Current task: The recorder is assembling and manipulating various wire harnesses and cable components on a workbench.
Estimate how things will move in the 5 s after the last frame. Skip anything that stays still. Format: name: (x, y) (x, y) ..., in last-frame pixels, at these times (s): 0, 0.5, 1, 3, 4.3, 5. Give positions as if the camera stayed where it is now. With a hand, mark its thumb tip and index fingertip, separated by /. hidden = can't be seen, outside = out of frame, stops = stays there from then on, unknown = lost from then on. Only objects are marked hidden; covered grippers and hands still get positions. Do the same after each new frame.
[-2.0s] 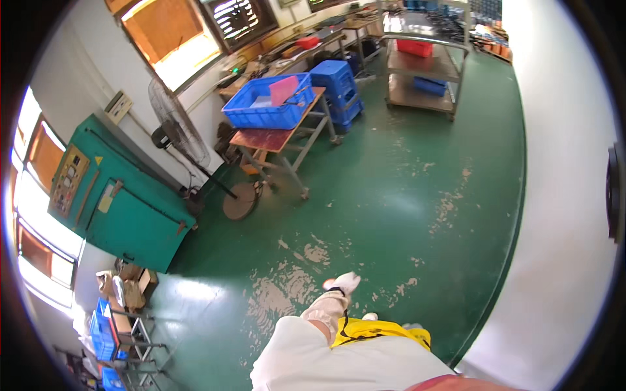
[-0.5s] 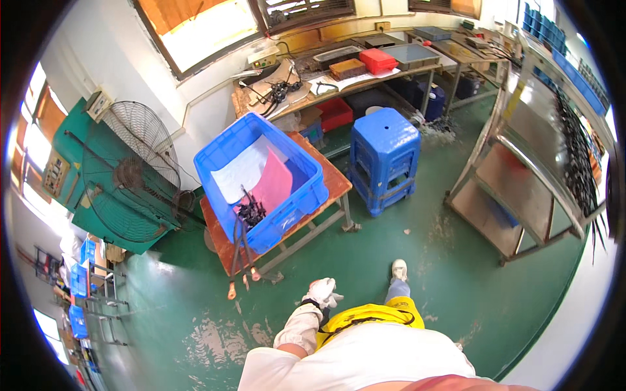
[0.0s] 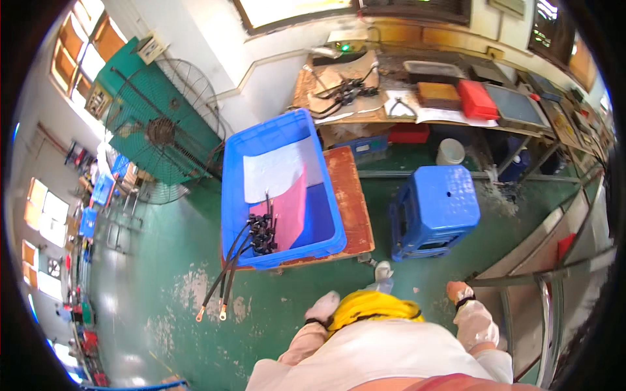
white work glove with orange cuff: hidden hidden hidden hidden (368, 189) (394, 222)
left hand: (337, 295)/(335, 296) (377, 235)/(377, 237) (356, 173)/(355, 178) (354, 160)/(349, 161) (366, 182)/(351, 181) (390, 198)/(388, 200)
right hand: (450, 293)/(450, 292) (439, 134)/(441, 134) (275, 13)/(270, 13) (281, 18)/(278, 17) (483, 171)/(482, 172) (513, 115)/(507, 120)

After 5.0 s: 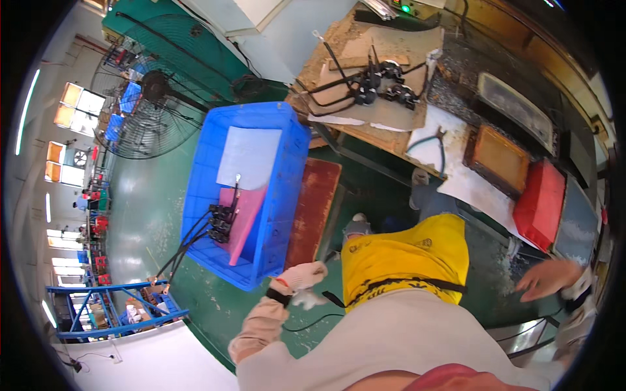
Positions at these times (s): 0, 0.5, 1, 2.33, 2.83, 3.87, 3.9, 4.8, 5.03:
white work glove with orange cuff: (308, 296) (364, 201) (367, 224) (354, 234) (351, 229) (364, 239) stops
left hand: (323, 272)/(326, 268) (324, 187)/(333, 177) (339, 221)/(338, 213) (375, 239)/(370, 230) (371, 239)/(370, 236) (360, 248)/(358, 251) stops
right hand: (521, 301)/(518, 289) (391, 220)/(382, 201) (396, 215)/(381, 211) (380, 234)/(375, 228) (378, 245)/(369, 235) (360, 367)/(357, 351) (356, 370)/(354, 354) (357, 355)/(351, 343) (338, 330)/(330, 316)

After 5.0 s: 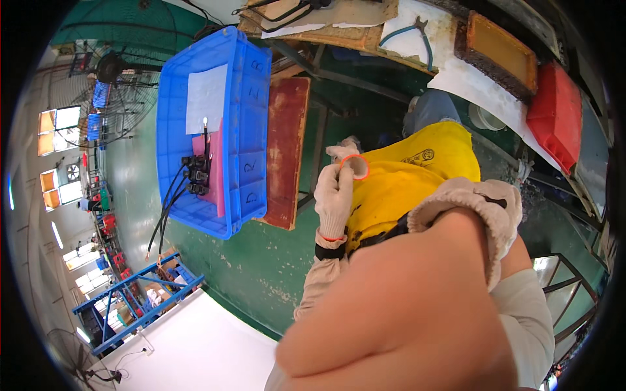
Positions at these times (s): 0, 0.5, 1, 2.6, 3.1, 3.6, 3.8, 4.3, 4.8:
white work glove with orange cuff: (349, 158) (346, 158) (346, 152) (386, 90) hidden hidden hidden hidden hidden
left hand: (347, 168)/(345, 173) (339, 170)/(339, 174) (342, 165)/(344, 166) (414, 151)/(408, 151) (434, 157)/(430, 156) (403, 160)/(413, 150) (442, 195)/(440, 164) (458, 180)/(453, 173) (470, 205)/(458, 194)
right hand: (292, 292)/(282, 268) (289, 269)/(273, 250) (349, 189)/(332, 174) (376, 75)/(386, 82) (409, 19)/(371, 19) (415, 6)/(391, 12) (361, 47)/(358, 38) (423, 12)/(401, 12) (434, 12)/(414, 8)

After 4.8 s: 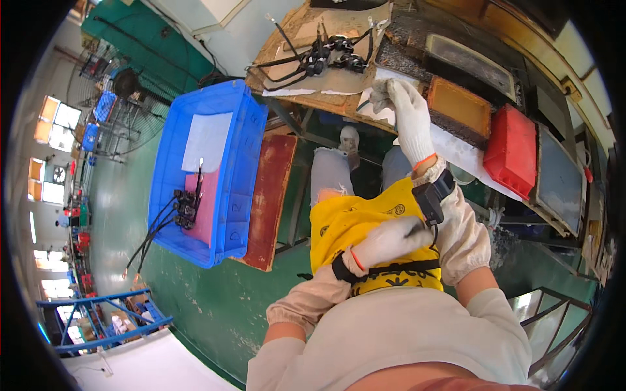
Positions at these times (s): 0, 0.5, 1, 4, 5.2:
left hand: (428, 238)/(418, 232) (400, 249)/(402, 237) (259, 136)/(241, 121) (485, 223)/(486, 216) (475, 225)/(487, 212)
right hand: (393, 85)/(380, 83) (400, 127)/(389, 133) (476, 220)/(475, 218) (529, 169)/(519, 160) (512, 138)/(502, 130)

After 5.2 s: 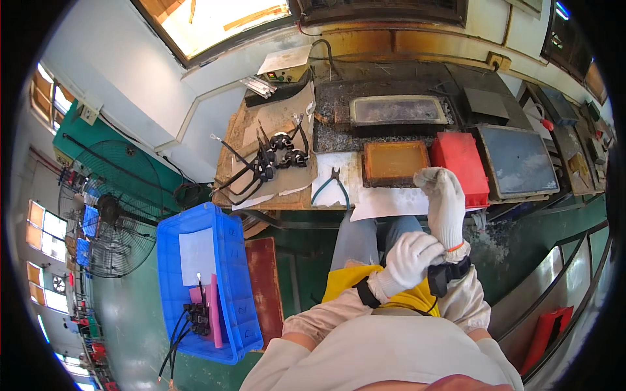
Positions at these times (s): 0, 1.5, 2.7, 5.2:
black wire harness with ring terminals: (264, 161) (264, 161) (287, 164) (271, 154)
left hand: (436, 259)/(440, 246) (286, 185)/(282, 184) (288, 178)/(284, 176) (395, 218)/(394, 209)
right hand: (443, 173)/(432, 170) (484, 213)/(480, 211) (447, 224)/(446, 217) (545, 318)/(550, 318)

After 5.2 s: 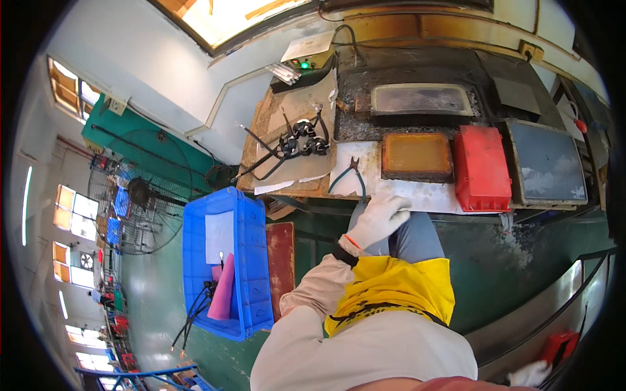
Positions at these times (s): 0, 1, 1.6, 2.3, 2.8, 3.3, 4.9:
left hand: (406, 216)/(408, 206) (299, 149)/(279, 147) (309, 174)/(308, 170) outside/(307, 385) (323, 374)/(325, 364) (321, 366)/(325, 357) (302, 190)/(313, 181)
right hand: (546, 349)/(551, 349) (484, 273)/(484, 267) (485, 280)/(484, 274) (468, 307)/(468, 304) (469, 316)/(470, 314) (467, 321)/(467, 320) (465, 326)/(466, 326)

